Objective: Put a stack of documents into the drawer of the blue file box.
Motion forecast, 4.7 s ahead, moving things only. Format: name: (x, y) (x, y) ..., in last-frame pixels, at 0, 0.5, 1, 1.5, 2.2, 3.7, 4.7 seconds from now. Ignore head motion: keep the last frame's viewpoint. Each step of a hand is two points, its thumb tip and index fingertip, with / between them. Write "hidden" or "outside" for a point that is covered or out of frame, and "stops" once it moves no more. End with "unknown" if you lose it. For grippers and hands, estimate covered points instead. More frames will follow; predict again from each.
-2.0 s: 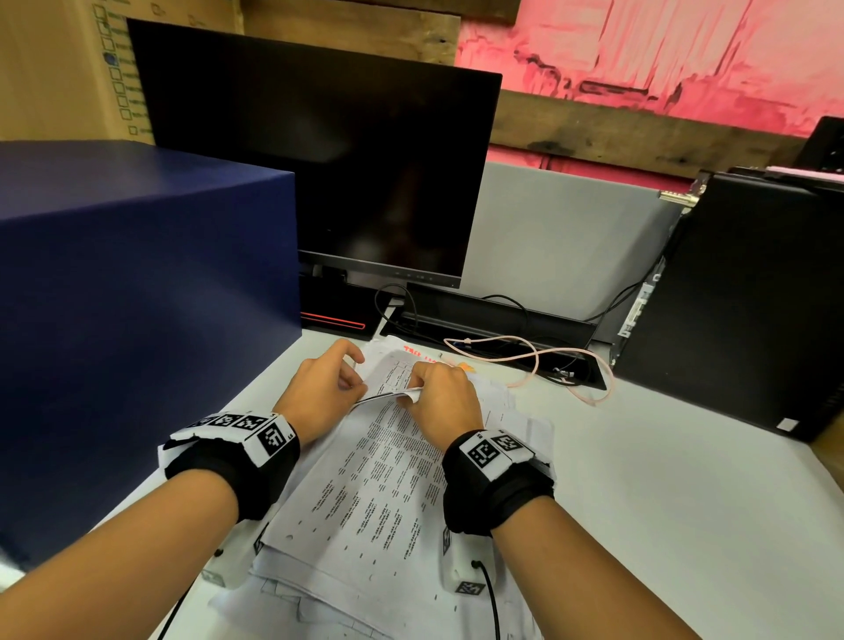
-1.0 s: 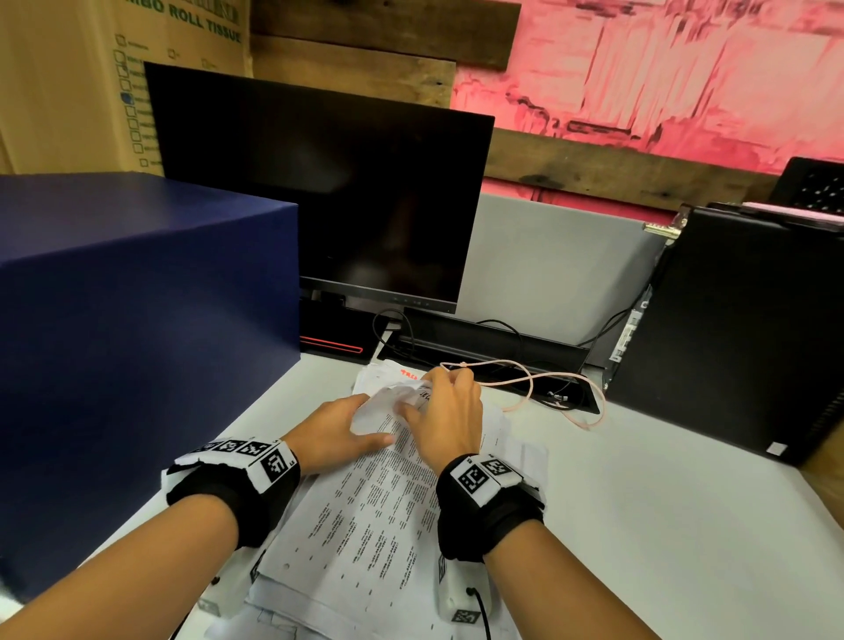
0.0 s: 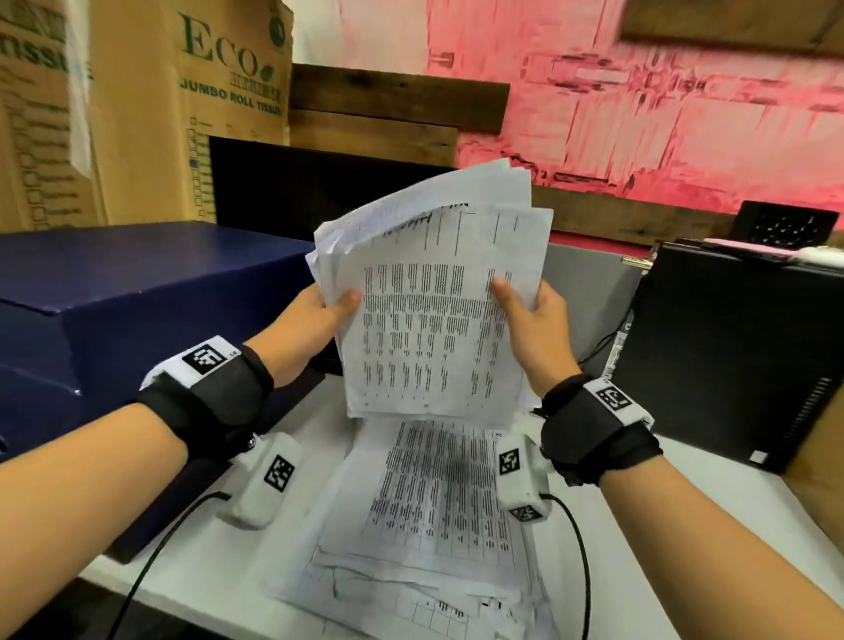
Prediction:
paper stack marked Security: (433, 306) (430, 370) (430, 383) (397, 367) (188, 365) (128, 441) outside
left hand: (358, 292)/(374, 284) (362, 295)/(392, 307) (373, 305)/(386, 311) (314, 321)/(322, 322) (7, 322)/(22, 335) outside outside
right hand: (497, 281)/(496, 268) (509, 326)/(513, 330) (510, 348)/(499, 366) (482, 339)/(471, 357) (310, 304)/(303, 342) (231, 366)/(239, 406) (8, 412)/outside

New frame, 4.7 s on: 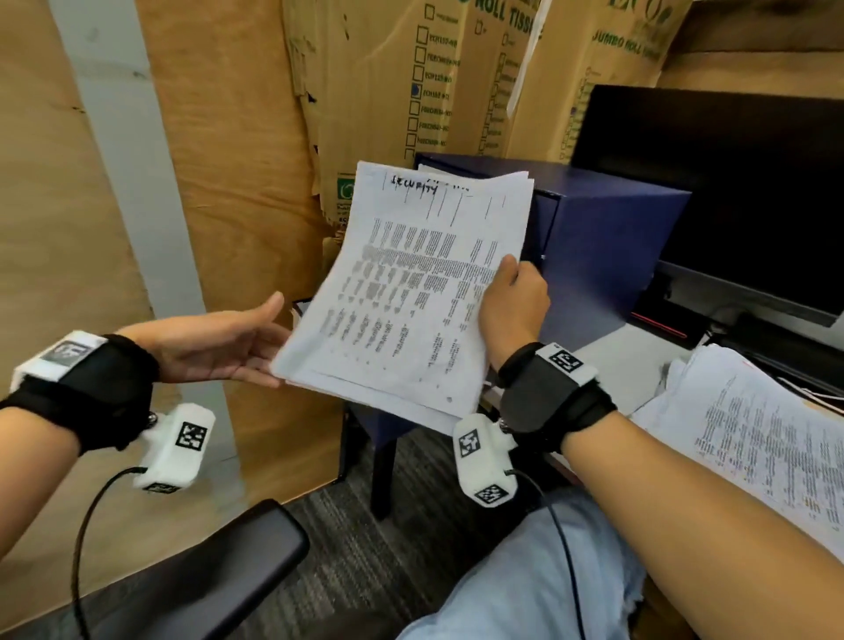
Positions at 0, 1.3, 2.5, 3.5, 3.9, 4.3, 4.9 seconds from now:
paper stack marked Security: (411, 290) (412, 326) hidden hidden hidden hidden hidden
paper stack marked H.R.: (758, 442) (758, 442) (758, 442) (758, 442) (758, 442) (758, 442) (816, 409)
blue drawer labeled Security: (376, 416) (376, 416) (449, 334) (506, 309) hidden hidden hidden
left hand: (287, 311)/(309, 352) (369, 334)/(355, 340) (420, 329)/(424, 319) (709, 299)/(758, 252) (705, 338)/(720, 332) (713, 373)/(705, 357) (747, 382)/(722, 379)
right hand: (513, 256)/(495, 285) (474, 335)/(471, 336) (556, 294)/(540, 328) outside (817, 357)/(815, 372) (737, 431)/(758, 413) (751, 387)/(757, 377)

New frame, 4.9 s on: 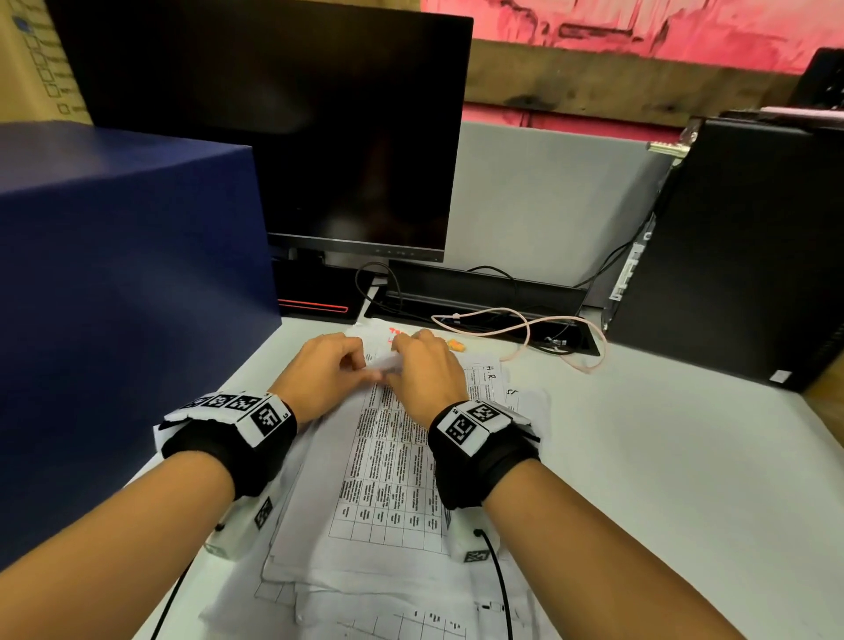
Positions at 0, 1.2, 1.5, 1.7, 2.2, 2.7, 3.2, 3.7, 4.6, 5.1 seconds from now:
left hand: (383, 368)/(360, 377) (368, 371)/(358, 321) (363, 370)/(355, 331) (362, 374)/(356, 337) (360, 364)/(368, 331) (360, 364)/(352, 363) (359, 360)/(357, 359) (374, 346)/(371, 362) (359, 374)/(383, 378) (344, 361)/(347, 332)
right hand: (391, 368)/(395, 351) (416, 381)/(401, 370) (412, 382)/(395, 370) (413, 384)/(396, 371) (413, 368)/(393, 363) (402, 364)/(393, 350) (406, 372)/(399, 325) (407, 367)/(400, 359) (413, 372)/(409, 356) (412, 368)/(411, 354)

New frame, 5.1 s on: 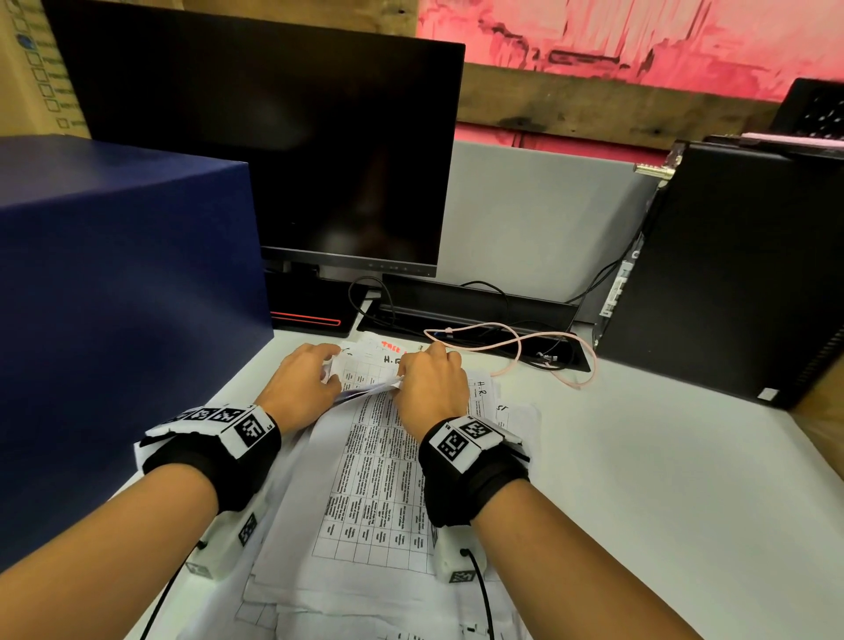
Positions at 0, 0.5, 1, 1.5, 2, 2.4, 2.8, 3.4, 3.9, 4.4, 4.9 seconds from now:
paper stack marked H.R.: (372, 479) (372, 479) (371, 479) (371, 480) (372, 480) (371, 480) (401, 409) (400, 315) (326, 325) (45, 511) outside
left hand: (334, 375)/(338, 346) (343, 372)/(342, 342) (341, 375)/(336, 373) (336, 372)/(334, 376) (350, 386)/(343, 380) (339, 353)/(337, 367) (360, 338)/(368, 338) (307, 286)/(311, 260) (175, 316)/(175, 304) outside outside
right hand: (403, 383)/(402, 368) (402, 384)/(400, 370) (400, 385)/(398, 370) (399, 384)/(398, 368) (400, 381)/(399, 365) (406, 371)/(397, 359) (407, 281)/(408, 269) (487, 282)/(490, 282) (427, 308)/(424, 313) (215, 348)/(234, 384) (162, 381)/(169, 406)

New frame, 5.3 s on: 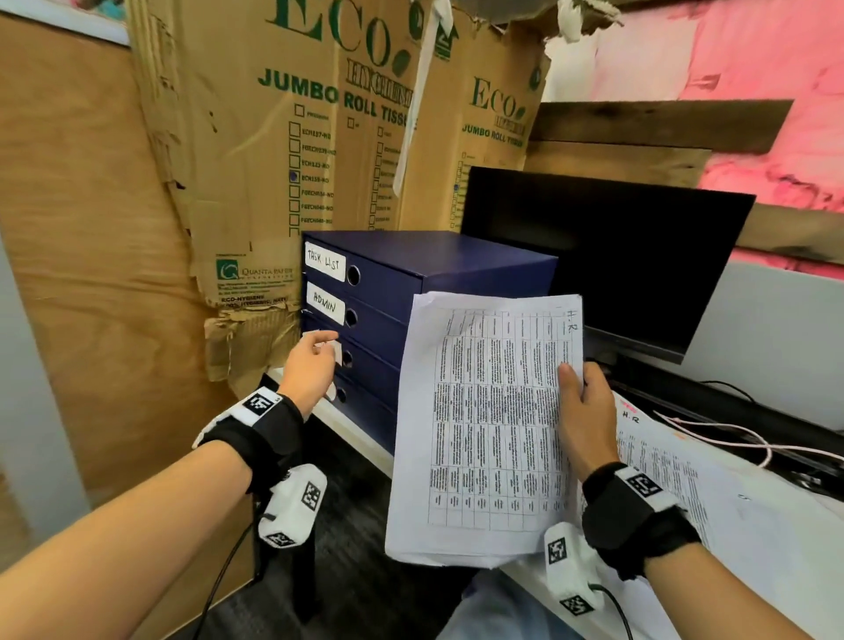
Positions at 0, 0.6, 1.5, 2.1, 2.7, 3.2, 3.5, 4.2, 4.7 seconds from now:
paper stack marked H.R.: (488, 429) (467, 436) (373, 353) (221, 392) (253, 372) (282, 363) (287, 374) hidden hidden
blue drawer labeled H.R.: (348, 359) (346, 358) (246, 360) (257, 430) (257, 430) (257, 430) (250, 417) (351, 356) (372, 349)
left hand: (326, 343)/(340, 335) (324, 385)/(346, 366) (243, 400)/(274, 388) outside/(133, 393) (170, 377)/(180, 368) (237, 360)/(238, 365) (173, 385)/(185, 383) (333, 346)/(326, 323) (560, 344)/(581, 315)
right hand: (562, 365)/(564, 390) (531, 373)/(531, 391) (443, 273)/(442, 287) (328, 332)/(327, 335) (357, 362)/(356, 366) (290, 384)/(295, 392) (309, 378)/(306, 380) (507, 351)/(489, 342) (704, 339)/(690, 327)

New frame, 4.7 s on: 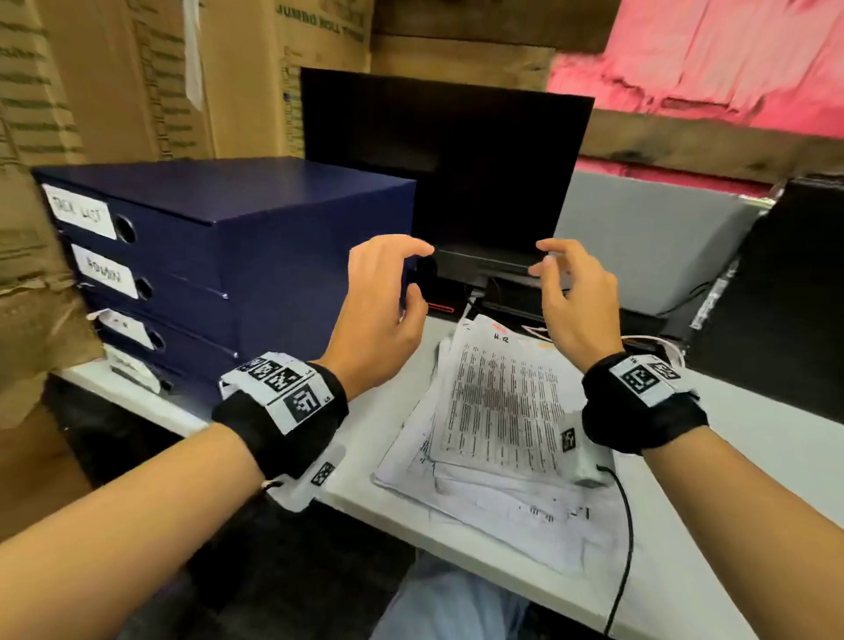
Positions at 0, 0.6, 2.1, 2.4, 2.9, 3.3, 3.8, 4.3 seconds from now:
left hand: (408, 288)/(426, 250) (458, 330)/(451, 319) (461, 337)/(460, 320) (469, 332)/(475, 320) (482, 350)/(481, 348) (484, 356)/(486, 349) (487, 349)/(488, 344) (475, 329)/(467, 329)
right hand: (549, 259)/(537, 247) (501, 352)/(498, 359) (522, 371)/(506, 365) (527, 371)/(504, 367) (525, 367)/(509, 362) (519, 364)/(520, 341) (516, 365)/(511, 339) (516, 360)/(505, 356)

